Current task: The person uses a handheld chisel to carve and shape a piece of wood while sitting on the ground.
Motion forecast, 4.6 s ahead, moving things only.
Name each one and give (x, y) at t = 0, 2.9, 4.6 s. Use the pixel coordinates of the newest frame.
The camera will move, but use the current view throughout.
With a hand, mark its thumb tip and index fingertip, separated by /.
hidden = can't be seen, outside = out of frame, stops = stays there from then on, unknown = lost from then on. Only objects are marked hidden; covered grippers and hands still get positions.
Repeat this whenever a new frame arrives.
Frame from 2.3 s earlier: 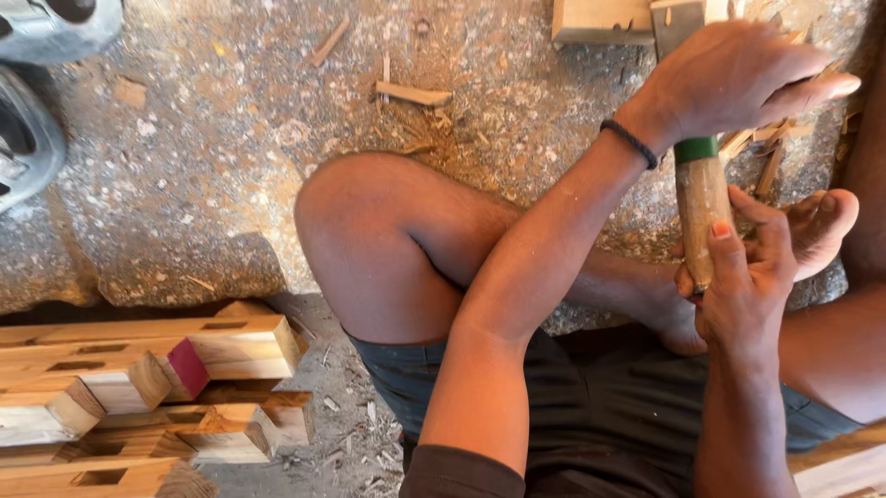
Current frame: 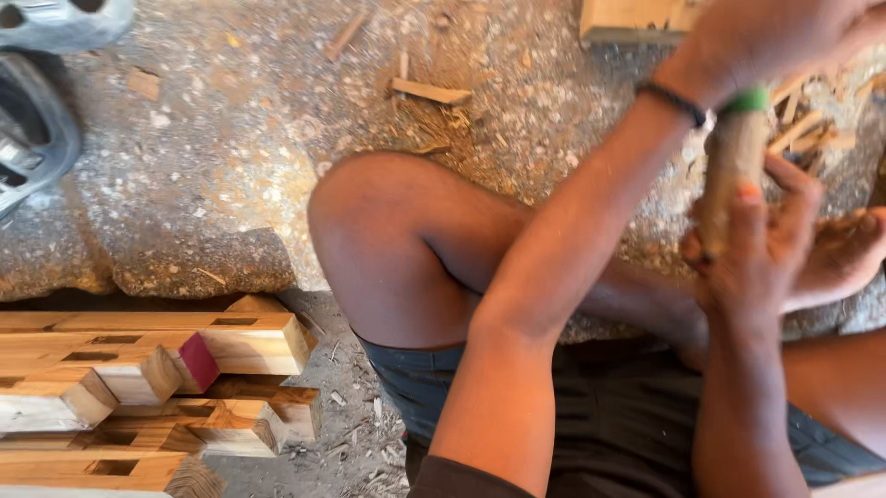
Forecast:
wood-handled chisel with green collar: (738, 131) (702, 86) (725, 155)
right hand: (751, 177)/(766, 160) (691, 124)/(719, 109) (735, 224)/(753, 210)

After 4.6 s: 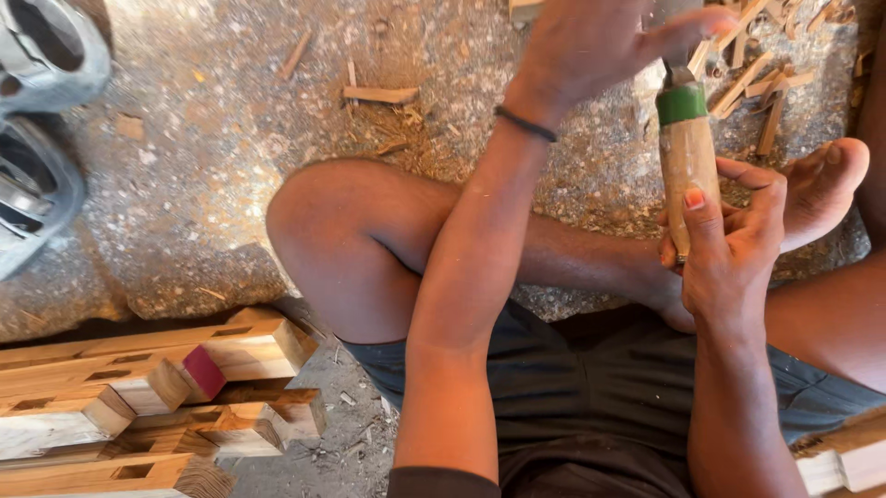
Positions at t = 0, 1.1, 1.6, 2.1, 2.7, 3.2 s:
wood-handled chisel with green collar: (684, 122) (679, 121) (654, 99) (736, 88) (728, 110) (701, 110)
pale wooden workpiece: (526, 8) (526, 8) (526, 8) outside outside hidden
left hand: (710, 39)/outside outside unknown
right hand: (699, 189)/(724, 174) (663, 174)/(695, 162) (638, 126)/(669, 114) (708, 161)/(745, 141) (741, 186)/(761, 139) (731, 185)/(737, 137)

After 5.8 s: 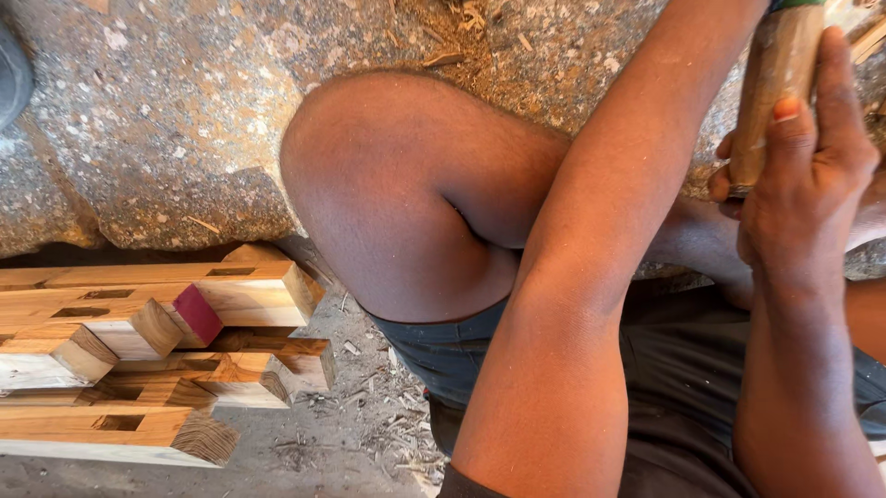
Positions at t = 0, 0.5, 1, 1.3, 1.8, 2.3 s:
wood-handled chisel with green collar: (778, 62) (791, 11) outside outside outside (844, 63)
right hand: (789, 108)/(826, 47) (797, 55)/outside (808, 46)/(816, 4) outside outside (826, 153)/(865, 108)

